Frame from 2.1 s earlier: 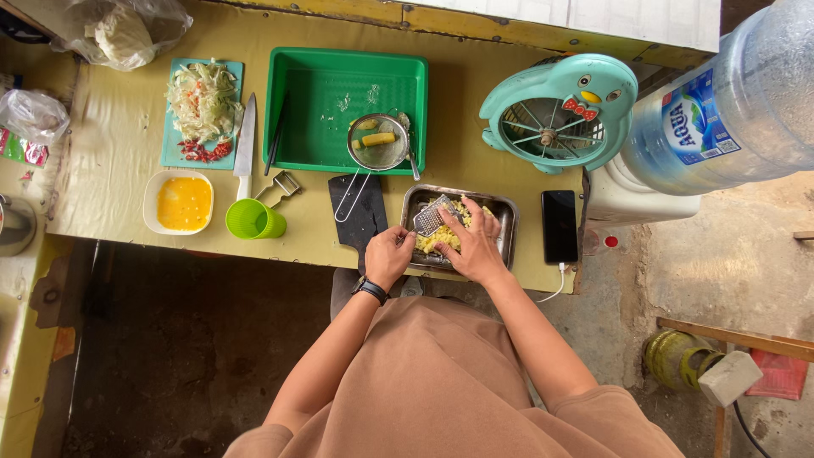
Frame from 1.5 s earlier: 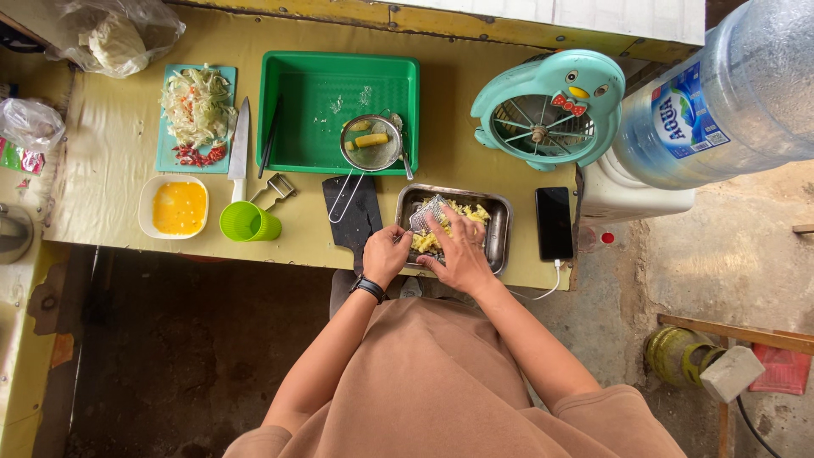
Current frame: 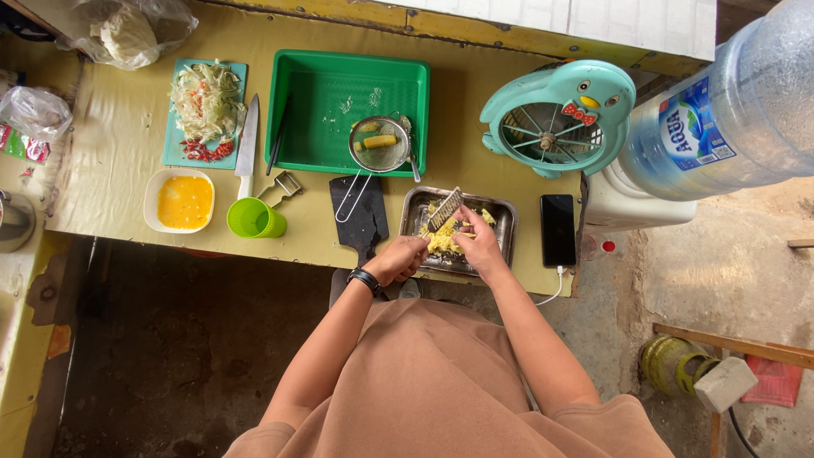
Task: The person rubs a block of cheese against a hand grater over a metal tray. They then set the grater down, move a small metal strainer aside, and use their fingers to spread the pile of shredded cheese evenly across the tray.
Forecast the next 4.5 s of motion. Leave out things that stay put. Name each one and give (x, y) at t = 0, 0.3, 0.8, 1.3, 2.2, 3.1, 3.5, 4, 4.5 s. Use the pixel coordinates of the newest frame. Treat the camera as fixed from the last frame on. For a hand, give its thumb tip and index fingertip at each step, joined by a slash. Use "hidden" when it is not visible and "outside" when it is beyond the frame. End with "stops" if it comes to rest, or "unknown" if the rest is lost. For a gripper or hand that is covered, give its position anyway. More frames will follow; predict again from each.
small metal hand grater: (444, 211) (435, 211) (436, 230) (409, 192) (349, 162) (345, 167) (376, 172) (442, 218) (435, 221)
long yellow cheese piece: (376, 141) (376, 141) (376, 141) (376, 141) (376, 141) (398, 132) (406, 128) (475, 209) (452, 219)
left hand: (427, 239)/(421, 257) (418, 241)/(430, 251) (415, 251)/(421, 265) (395, 216)/(396, 237) (338, 186)/(340, 198) (330, 194)/(333, 205) (357, 199)/(357, 209) (424, 237)/(416, 244) (423, 234)/(415, 235)
right hand: (455, 237)/(460, 208) (448, 260)/(448, 216) (477, 251)/(449, 214) (471, 217)/(458, 221) (464, 242)/(454, 225) (383, 147)/(380, 139) (408, 140)/(411, 138) (473, 210)/(474, 210) (446, 223)/(452, 214)

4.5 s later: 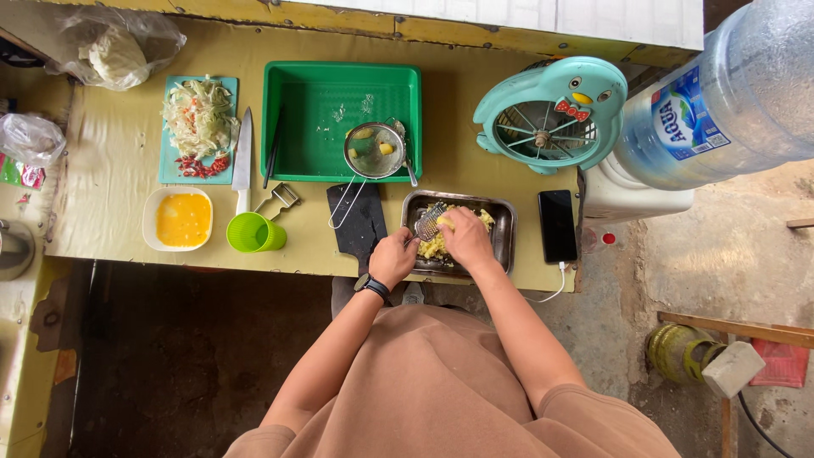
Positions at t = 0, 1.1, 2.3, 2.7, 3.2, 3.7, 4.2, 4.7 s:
right hand: (440, 226)/(445, 217) (430, 221)/(430, 217) (433, 223)/(426, 221) (436, 223)/(430, 220) (434, 224)/(425, 224) (436, 226)/(425, 225) (442, 213)/(435, 210) (440, 222)/(437, 220)

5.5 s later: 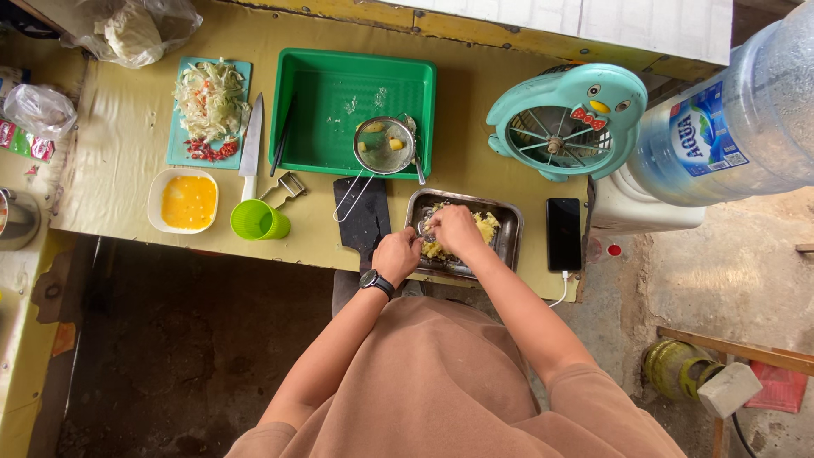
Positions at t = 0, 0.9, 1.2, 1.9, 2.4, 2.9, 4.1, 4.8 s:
right hand: (437, 229)/(432, 224) (442, 222)/(439, 208) (437, 229)/(429, 221) (444, 229)/(436, 226) (442, 224)/(434, 222) (454, 233)/(439, 218) (432, 232)/(431, 218) (441, 227)/(434, 224)

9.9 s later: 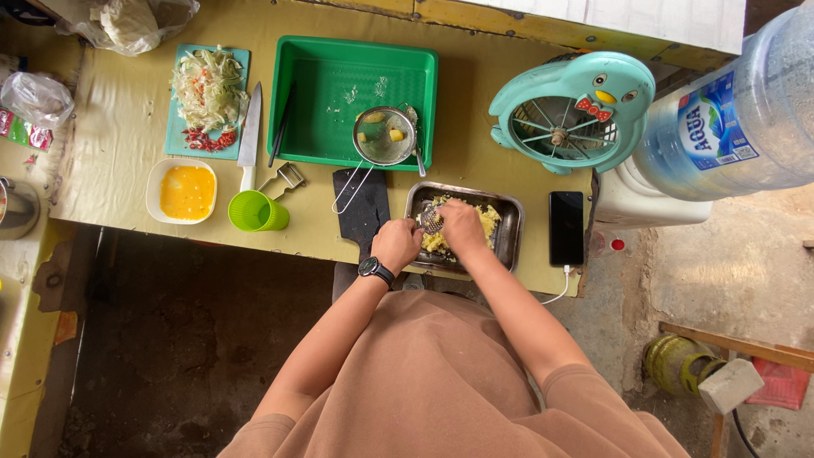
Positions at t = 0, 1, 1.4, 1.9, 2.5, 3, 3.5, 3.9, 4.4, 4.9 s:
left hand: (421, 231)/(414, 234) (422, 230)/(414, 235) (421, 229)/(414, 236) (422, 231)/(414, 236) (421, 229)/(415, 235) (422, 231)/(415, 235) (415, 233)/(408, 238) (417, 237)/(410, 240) (405, 233)/(399, 238) (404, 226)/(397, 233)
right hand: (450, 212)/(435, 210) (444, 215)/(436, 211) (446, 226)/(437, 209) (448, 225)/(441, 214) (438, 223)/(432, 218) (451, 236)/(443, 228) (461, 229)/(456, 210) (464, 217)/(462, 209) (465, 221)/(465, 212) (477, 217)/(476, 203)

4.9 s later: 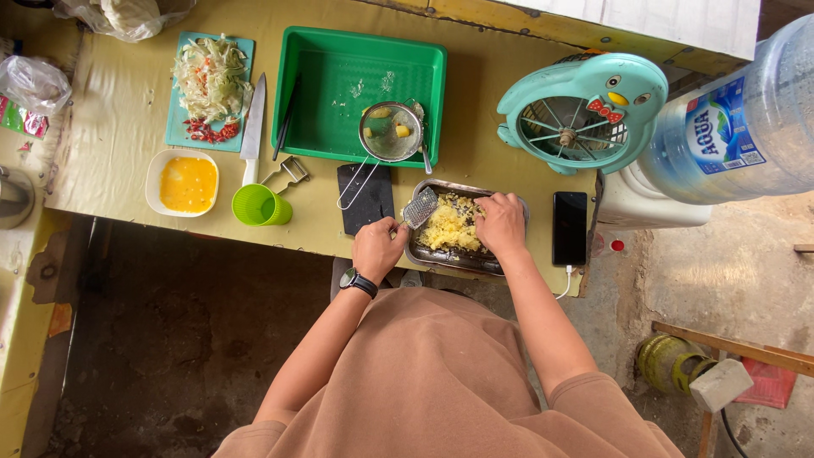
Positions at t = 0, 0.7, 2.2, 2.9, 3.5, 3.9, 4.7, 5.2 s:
small yellow cheese chunk: (402, 130) (402, 130) (453, 210) (438, 210) hidden hidden hidden hidden
right hand: (478, 216)/(477, 202) (421, 163)/(422, 150) (452, 214)/(457, 210) (437, 213)/(438, 208) (434, 214)/(437, 211) (438, 212)/(437, 208) (450, 211)/(444, 204) (436, 216)/(434, 213)

